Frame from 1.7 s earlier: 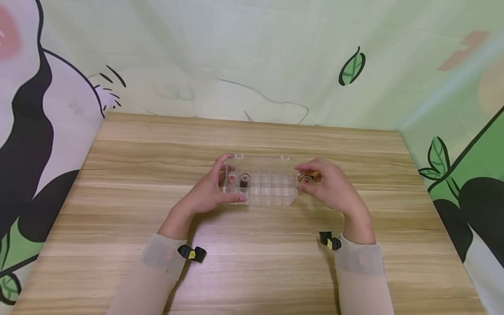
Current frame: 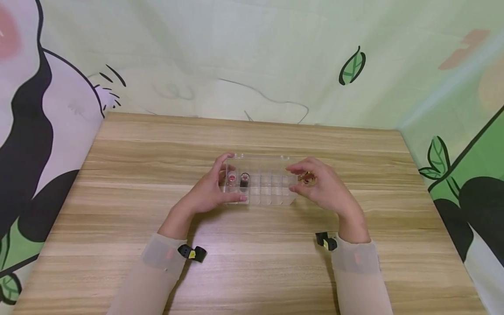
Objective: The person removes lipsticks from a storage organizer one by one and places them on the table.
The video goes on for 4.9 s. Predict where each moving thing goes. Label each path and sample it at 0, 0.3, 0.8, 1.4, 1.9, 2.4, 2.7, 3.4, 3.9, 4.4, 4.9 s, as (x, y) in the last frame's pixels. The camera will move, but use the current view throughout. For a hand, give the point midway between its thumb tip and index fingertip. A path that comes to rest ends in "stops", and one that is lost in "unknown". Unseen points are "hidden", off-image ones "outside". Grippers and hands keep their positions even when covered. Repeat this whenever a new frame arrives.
right hand: (283, 178) (282, 178) (280, 179) (279, 179) (278, 180) (277, 180) (275, 180) (267, 181) (262, 180) (258, 180) (255, 179)

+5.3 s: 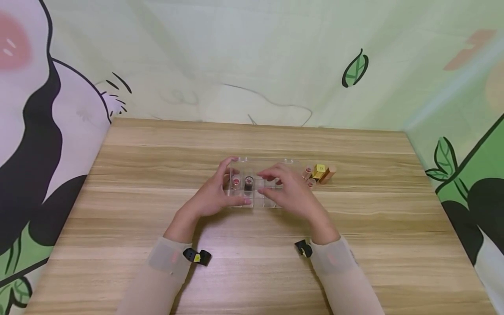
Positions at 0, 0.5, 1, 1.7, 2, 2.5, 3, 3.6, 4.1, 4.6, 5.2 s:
black lipstick tube: (249, 184) (249, 184) (249, 184) (248, 184) (249, 185) (248, 185) (249, 184) (250, 183) (252, 181) (254, 180) (260, 178)
right hand: (255, 181) (250, 180) (246, 180) (245, 181) (245, 181) (246, 180) (247, 180) (249, 178) (251, 176) (254, 174) (259, 171)

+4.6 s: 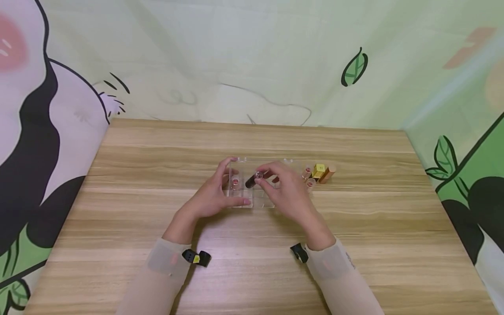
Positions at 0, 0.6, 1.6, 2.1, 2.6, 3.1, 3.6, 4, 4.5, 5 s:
black lipstick tube: (254, 180) (259, 179) (267, 175) (269, 175) (272, 175) (276, 173) (282, 173) (286, 172) (291, 170) (296, 169)
right hand: (253, 174) (258, 171) (266, 168) (269, 168) (272, 168) (277, 165) (281, 163) (284, 163) (290, 161) (297, 160)

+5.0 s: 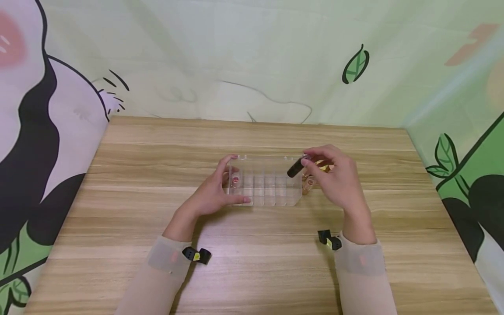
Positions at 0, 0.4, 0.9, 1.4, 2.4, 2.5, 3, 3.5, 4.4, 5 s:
black lipstick tube: (297, 167) (301, 166) (307, 166) (312, 166) (320, 165) (320, 165) (324, 166) (325, 168) (327, 171) (326, 176)
right hand: (297, 158) (300, 157) (306, 157) (311, 156) (320, 156) (320, 156) (322, 155) (322, 156) (321, 162) (320, 167)

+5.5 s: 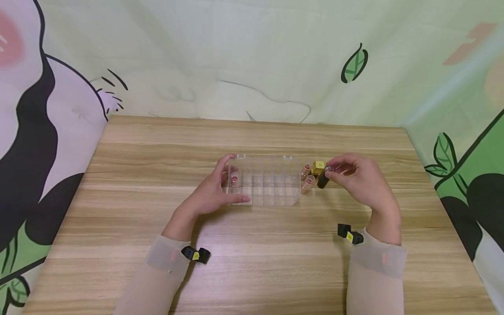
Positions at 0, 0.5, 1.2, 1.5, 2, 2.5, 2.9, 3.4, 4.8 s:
right hand: (318, 169) (317, 172) (317, 175) (316, 176) stops

